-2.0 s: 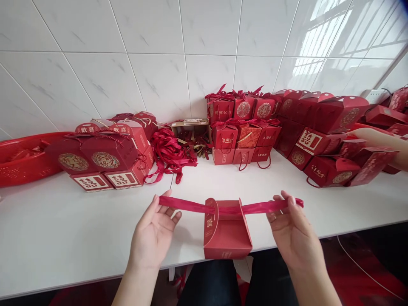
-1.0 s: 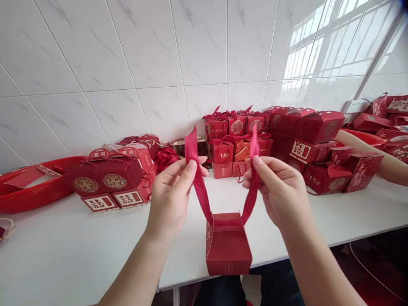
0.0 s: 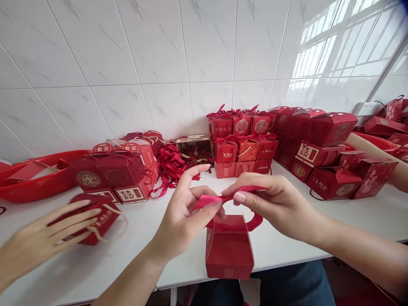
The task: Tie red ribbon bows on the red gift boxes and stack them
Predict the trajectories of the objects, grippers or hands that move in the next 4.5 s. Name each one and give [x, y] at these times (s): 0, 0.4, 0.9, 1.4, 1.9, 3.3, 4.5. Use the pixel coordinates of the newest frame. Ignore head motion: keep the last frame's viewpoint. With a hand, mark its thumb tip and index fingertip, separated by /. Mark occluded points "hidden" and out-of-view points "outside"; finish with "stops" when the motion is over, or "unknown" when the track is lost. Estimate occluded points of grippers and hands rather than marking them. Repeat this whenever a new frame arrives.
red gift box with double-happiness label: [228, 247] [229, 247] [230, 244] [233, 243] [233, 244] [237, 245] [238, 238]
red satin ribbon: [223, 199] [222, 200] [228, 228] [230, 228] [230, 232] [236, 224] [232, 225]
left hand: [222, 200]/[209, 170] [215, 194]/[217, 178] [160, 228]/[164, 217] [214, 228]/[210, 221] [220, 232]/[207, 236] [226, 227]/[240, 229] [212, 217]/[207, 222]
right hand: [235, 197]/[219, 201] [248, 207]/[227, 205] [300, 222]/[297, 221] [257, 221]/[257, 218] [247, 226]/[260, 223] [240, 232]/[245, 233] [261, 230]/[265, 237]

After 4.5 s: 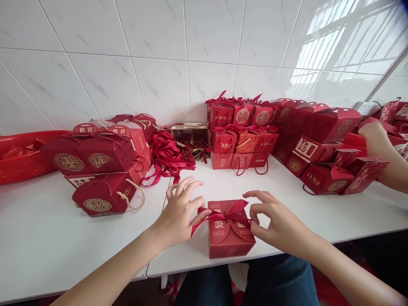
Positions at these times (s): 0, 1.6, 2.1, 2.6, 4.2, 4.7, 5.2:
red gift box with double-happiness label: [230, 229] [263, 120] [268, 120] stops
red satin ribbon: [226, 216] [261, 105] [267, 105] stops
red gift box with gold rope handle: [105, 195] [105, 195] [105, 195] [136, 214] [218, 216] [218, 216] [222, 217]
right hand: [256, 223]/[260, 229] [264, 100]/[270, 106] unknown

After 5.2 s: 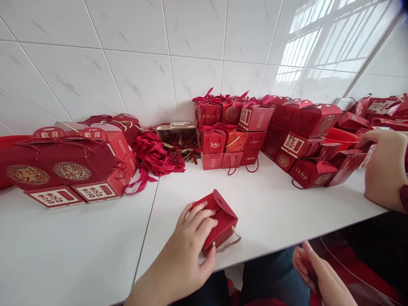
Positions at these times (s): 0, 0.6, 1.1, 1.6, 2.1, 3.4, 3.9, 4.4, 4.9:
red gift box with gold rope handle: [215, 219] [211, 227] [211, 227] [207, 232] [209, 232] [215, 237] [214, 236] stops
red satin ribbon: [312, 276] [247, 228] [226, 216] [219, 212] [250, 232] [189, 218] [212, 225] [211, 225] [214, 222]
left hand: [206, 242]/[220, 229] [202, 232]/[216, 234] [210, 218]/[217, 219] [206, 206]/[213, 206] [188, 216]/[187, 214] [155, 214]/[153, 214] [195, 217]/[192, 234] [170, 221]/[157, 242] [172, 212]/[160, 232]
right hand: [301, 244]/[307, 278] [246, 219]/[253, 245] [225, 213]/[232, 237] [219, 207]/[213, 213] [293, 221]/[266, 233] [228, 221]/[227, 207] [226, 218]/[231, 222] [244, 225]/[256, 233] [269, 218]/[278, 228]

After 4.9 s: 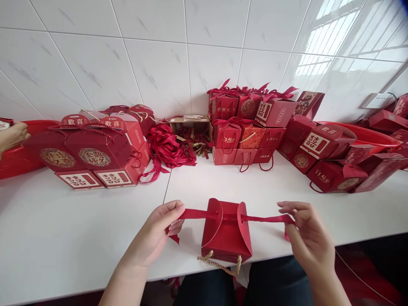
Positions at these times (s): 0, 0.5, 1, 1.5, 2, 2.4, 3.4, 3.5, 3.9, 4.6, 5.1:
red gift box with gold rope handle: [226, 229] [227, 231] [224, 231] [224, 231] [222, 233] [226, 254] [233, 275] [233, 269] [230, 264] [223, 229] [224, 234]
red satin ribbon: [228, 218] [228, 216] [227, 219] [225, 214] [226, 213] [229, 225] [247, 172] [234, 187] [233, 193] [223, 216] [222, 221]
left hand: [186, 204]/[174, 222] [186, 203]/[176, 219] [188, 218]/[185, 224] [183, 201]/[188, 200] [163, 193]/[166, 184] [163, 164]/[164, 159] [241, 177]/[238, 190] [232, 174]/[223, 193] [225, 180]/[248, 202] [133, 234]/[140, 234] [215, 223]/[202, 219]
right hand: [287, 219]/[298, 231] [278, 225]/[276, 225] [279, 247]/[273, 244] [274, 222]/[264, 208] [293, 212]/[291, 212] [322, 173]/[309, 172] [259, 166]/[242, 172] [253, 179]/[236, 186] [257, 188]/[236, 190] [290, 224]/[287, 213] [234, 211]/[241, 215]

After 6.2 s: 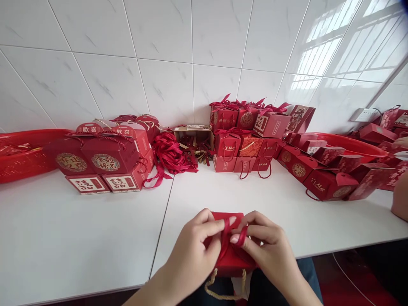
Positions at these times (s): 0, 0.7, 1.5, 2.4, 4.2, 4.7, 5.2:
red gift box with gold rope handle: [231, 245] [231, 247] [227, 244] [233, 241] [254, 126] stops
red satin ribbon: [232, 233] [234, 230] [226, 234] [230, 231] [254, 110] stops
left hand: [224, 232]/[236, 233] [224, 237]/[241, 243] [218, 231]/[212, 246] [208, 248]/[212, 239] unknown
right hand: [233, 233]/[233, 242] [245, 243]/[244, 242] [252, 229]/[256, 236] [268, 224]/[267, 218] [238, 212]/[240, 193] [235, 226]/[231, 210] unknown

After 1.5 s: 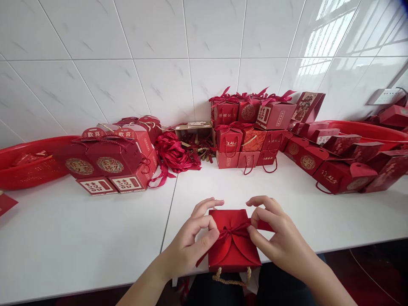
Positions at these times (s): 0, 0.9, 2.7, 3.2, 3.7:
red gift box with gold rope handle: [233, 241] [238, 238] [256, 119] stops
red satin ribbon: [231, 230] [236, 227] [256, 101] stops
left hand: [218, 229]/[213, 244] [210, 245]/[214, 237] unknown
right hand: [254, 226]/[258, 234] [272, 221]/[271, 215] [241, 208]/[243, 189] [239, 223]/[234, 206] unknown

